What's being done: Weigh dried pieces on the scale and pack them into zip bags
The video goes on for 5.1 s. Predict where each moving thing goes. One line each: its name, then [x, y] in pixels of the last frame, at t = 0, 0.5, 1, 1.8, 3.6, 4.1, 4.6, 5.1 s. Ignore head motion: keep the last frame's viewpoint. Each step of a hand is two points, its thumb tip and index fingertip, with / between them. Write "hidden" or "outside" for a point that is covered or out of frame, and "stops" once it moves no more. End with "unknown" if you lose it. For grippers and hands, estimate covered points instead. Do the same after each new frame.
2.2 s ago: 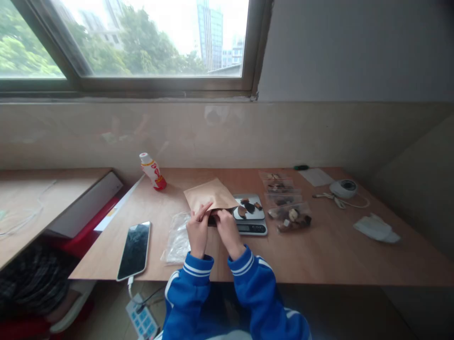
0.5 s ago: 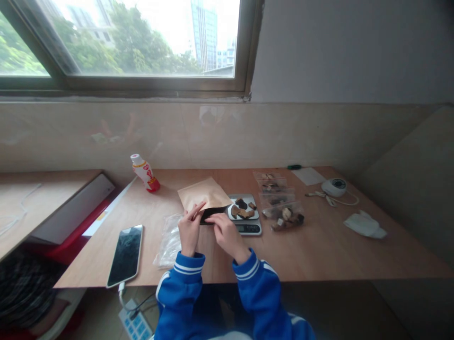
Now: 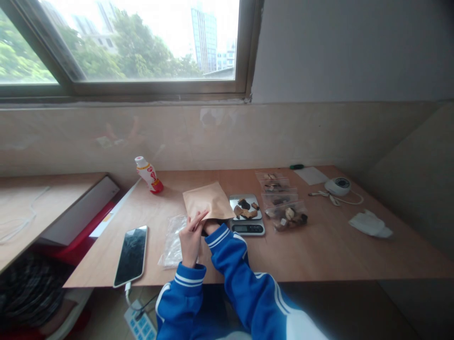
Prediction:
brown kraft paper pouch: [208, 202] [208, 201] [207, 199] [207, 199] [205, 201] [200, 192] stops
left hand: [202, 220]/[206, 211] [201, 218]/[203, 209] [200, 211]/[203, 203] [199, 210]/[202, 202] [199, 219]/[202, 209] [189, 222]/[189, 212] [196, 240]/[198, 236] [200, 237]/[200, 230]

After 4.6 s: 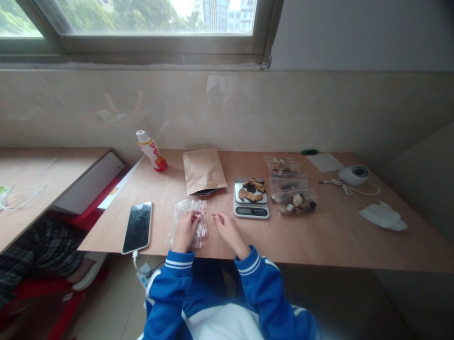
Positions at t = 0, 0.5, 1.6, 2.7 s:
clear zip bag with red seal: [190, 220] [195, 215] [225, 199] [224, 217]
left hand: [199, 218]/[201, 215] [203, 216]/[203, 209] [210, 201]/[213, 197] [218, 204]/[219, 204]
right hand: [216, 216]/[209, 215] [213, 212]/[208, 210] [244, 197]/[244, 201] [254, 197]/[255, 193]

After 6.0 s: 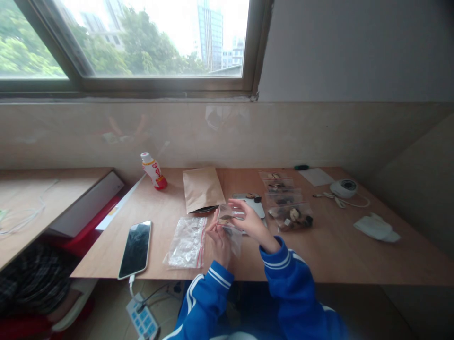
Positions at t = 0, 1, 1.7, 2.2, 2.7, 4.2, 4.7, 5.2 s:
clear zip bag with red seal: [226, 235] [223, 237] [224, 235] [224, 233] [230, 228] [243, 231] [242, 229] [242, 226]
heap of brown and black dried pieces: [234, 215] [243, 201] [234, 216] [226, 230] [230, 228] [241, 237] [240, 235] [239, 231]
right hand: [229, 218]/[228, 202] [242, 202]/[240, 196] [253, 200]/[245, 192] [242, 198]/[237, 184] [238, 220]/[248, 205] [266, 217]/[263, 216] [267, 215]/[265, 216] [267, 214]/[264, 213]

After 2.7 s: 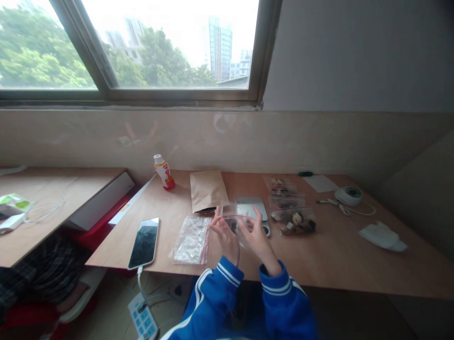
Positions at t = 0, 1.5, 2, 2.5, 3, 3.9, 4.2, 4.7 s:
clear zip bag with red seal: [233, 227] [245, 230] [244, 228] [245, 225] [243, 227] [244, 227] [243, 231] [242, 231]
heap of brown and black dried pieces: [233, 227] [244, 236] [242, 233] [242, 230] [240, 231] [244, 229] [241, 235] [241, 234]
left hand: [220, 222]/[221, 217] [225, 216]/[226, 218] [223, 214]/[225, 216] [224, 213]/[227, 215] [228, 216]/[227, 219] [231, 221]/[232, 220] [230, 221]/[230, 224] [233, 223]/[233, 224]
right hand: [241, 219]/[251, 207] [267, 218]/[266, 218] [269, 216]/[267, 217] [268, 215]/[266, 214] [262, 217]/[261, 218] [258, 218]/[256, 215] [257, 219]/[256, 221] [256, 220]/[251, 218]

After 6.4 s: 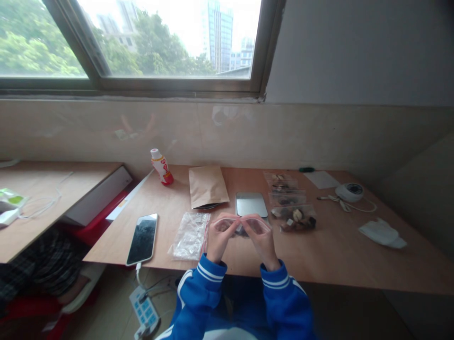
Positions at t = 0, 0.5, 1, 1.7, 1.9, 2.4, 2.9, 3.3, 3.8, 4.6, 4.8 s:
brown kraft paper pouch: [209, 187] [209, 187] [209, 187] [209, 187] [209, 187] [209, 187] [208, 182] [212, 188] [215, 195] [216, 191] [215, 191]
clear zip bag with red seal: [240, 228] [238, 228] [239, 228] [239, 228] [244, 225] [298, 229] [299, 220] stops
heap of brown and black dried pieces: [240, 230] [239, 230] [239, 231] [239, 230] [244, 228] [297, 234] [296, 223] stops
left hand: [239, 221]/[240, 221] [237, 219]/[237, 219] [237, 220]/[237, 219] [238, 219]/[238, 219] [236, 212]/[241, 218] [211, 205]/[214, 201] [202, 199]/[209, 191] [207, 195]/[212, 187] [213, 212]/[219, 201] [211, 201]/[217, 193] [210, 197]/[216, 192]
right hand: [243, 221]/[241, 222] [241, 220]/[240, 220] [242, 221]/[241, 221] [242, 219]/[241, 219] [251, 214]/[245, 217] [309, 214]/[321, 213] [288, 220]/[304, 217] [212, 215]/[204, 210] [202, 208]/[200, 203] [220, 212]/[207, 208] [227, 210]/[216, 209]

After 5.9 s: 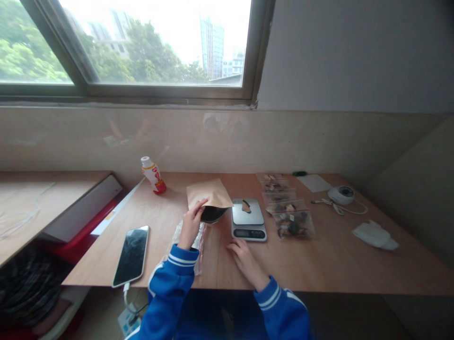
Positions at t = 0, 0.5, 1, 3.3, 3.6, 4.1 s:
small black dried piece: [235, 246] [246, 213] [247, 215] [247, 217] [247, 217] hidden
small tan dried slice: hidden hidden hidden hidden [208, 225] [243, 229]
right hand: [235, 251]/[224, 249] [245, 212]/[244, 209] [247, 213]/[245, 207] [205, 219]/[199, 219] [219, 223]/[209, 223] [247, 210]/[243, 211]

